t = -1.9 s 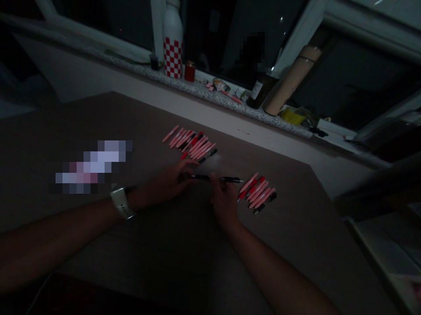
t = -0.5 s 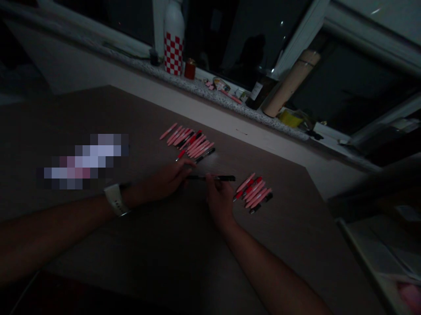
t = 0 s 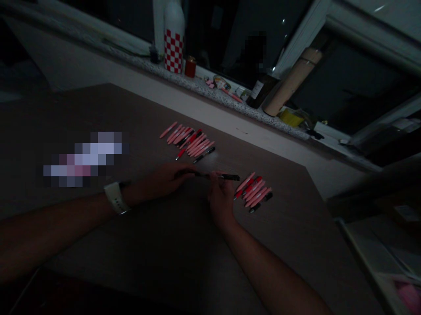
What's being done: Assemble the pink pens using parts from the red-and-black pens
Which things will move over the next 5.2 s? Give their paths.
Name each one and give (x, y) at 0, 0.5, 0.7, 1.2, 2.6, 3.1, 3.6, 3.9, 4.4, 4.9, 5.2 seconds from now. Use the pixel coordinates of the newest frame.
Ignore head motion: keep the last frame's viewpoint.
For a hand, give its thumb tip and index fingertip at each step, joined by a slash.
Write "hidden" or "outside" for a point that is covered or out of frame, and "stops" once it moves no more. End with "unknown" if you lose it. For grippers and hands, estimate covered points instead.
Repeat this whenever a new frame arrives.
black pen barrel with clip: (229, 177) (236, 179) (237, 179) (236, 179) (241, 182) (230, 174) (229, 172) (225, 173) (210, 176) (210, 174) (210, 172)
black pen grip section: (187, 171) (184, 165) (182, 164) (181, 165) (186, 167) (182, 170) (183, 171) (182, 172) (185, 173) stops
thin pen refill: (205, 175) (207, 171) (207, 171) (211, 173) (215, 173) (207, 172) (205, 170) (202, 170) hidden hidden hidden
left hand: (193, 175)/(197, 172) (189, 167)/(193, 166) (186, 166)/(191, 164) (186, 169)/(189, 166) (184, 167)/(185, 167) (179, 166)/(179, 166) (179, 164)/(179, 163) (190, 176)/(189, 173) (189, 177)/(189, 176) (185, 174)/(194, 176) (189, 182)/(193, 182)
right hand: (215, 173)/(210, 175) (224, 173)/(220, 175) (225, 173)/(221, 175) (222, 174)/(220, 175) (228, 171)/(217, 173) (216, 170)/(214, 173) (215, 170)/(212, 173) (212, 173)/(211, 174) (204, 179)/(204, 179) (205, 179)/(204, 174) (207, 180)/(205, 174)

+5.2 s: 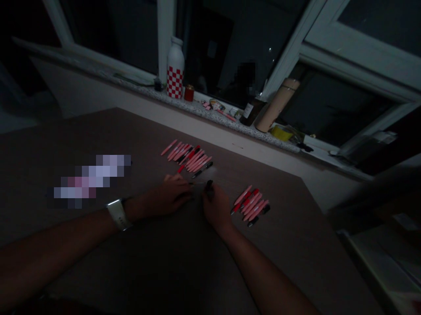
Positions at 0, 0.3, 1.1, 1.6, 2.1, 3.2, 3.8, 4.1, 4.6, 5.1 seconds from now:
left hand: (189, 197)/(193, 197) (188, 192)/(189, 192) (185, 190)/(186, 187) (192, 219)/(193, 214) (189, 215)/(189, 212) (188, 201)/(194, 202) (188, 198)/(192, 199) (187, 191)/(191, 192) (183, 188)/(189, 190) (183, 192)/(190, 193)
right hand: (206, 195)/(204, 188) (207, 194)/(205, 187) (205, 190)/(210, 183) (204, 191)/(209, 182) (204, 191)/(209, 182) (212, 189)/(217, 187) (218, 189)/(221, 190) (209, 201)/(211, 200) (193, 202)/(188, 196) (193, 200)/(189, 196)

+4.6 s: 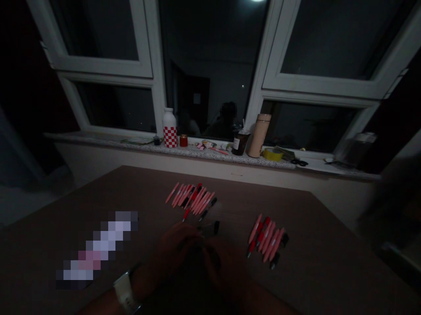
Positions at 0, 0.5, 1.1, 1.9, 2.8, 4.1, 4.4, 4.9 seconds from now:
right hand: (205, 252)/(199, 246) (205, 249)/(201, 245) (205, 247)/(201, 245) (209, 243)/(207, 248) (215, 239)/(211, 246) (207, 245)/(205, 245) (211, 239)/(207, 236) (209, 241)/(205, 237)

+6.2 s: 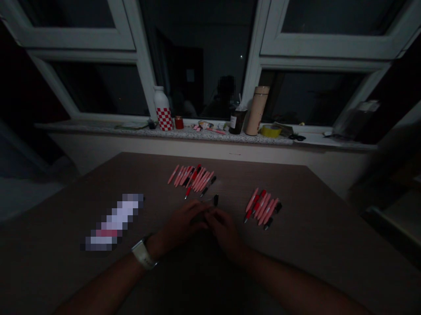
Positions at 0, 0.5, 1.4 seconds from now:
left hand: (205, 225)/(211, 207) (202, 216)/(209, 210) (200, 213)/(205, 210)

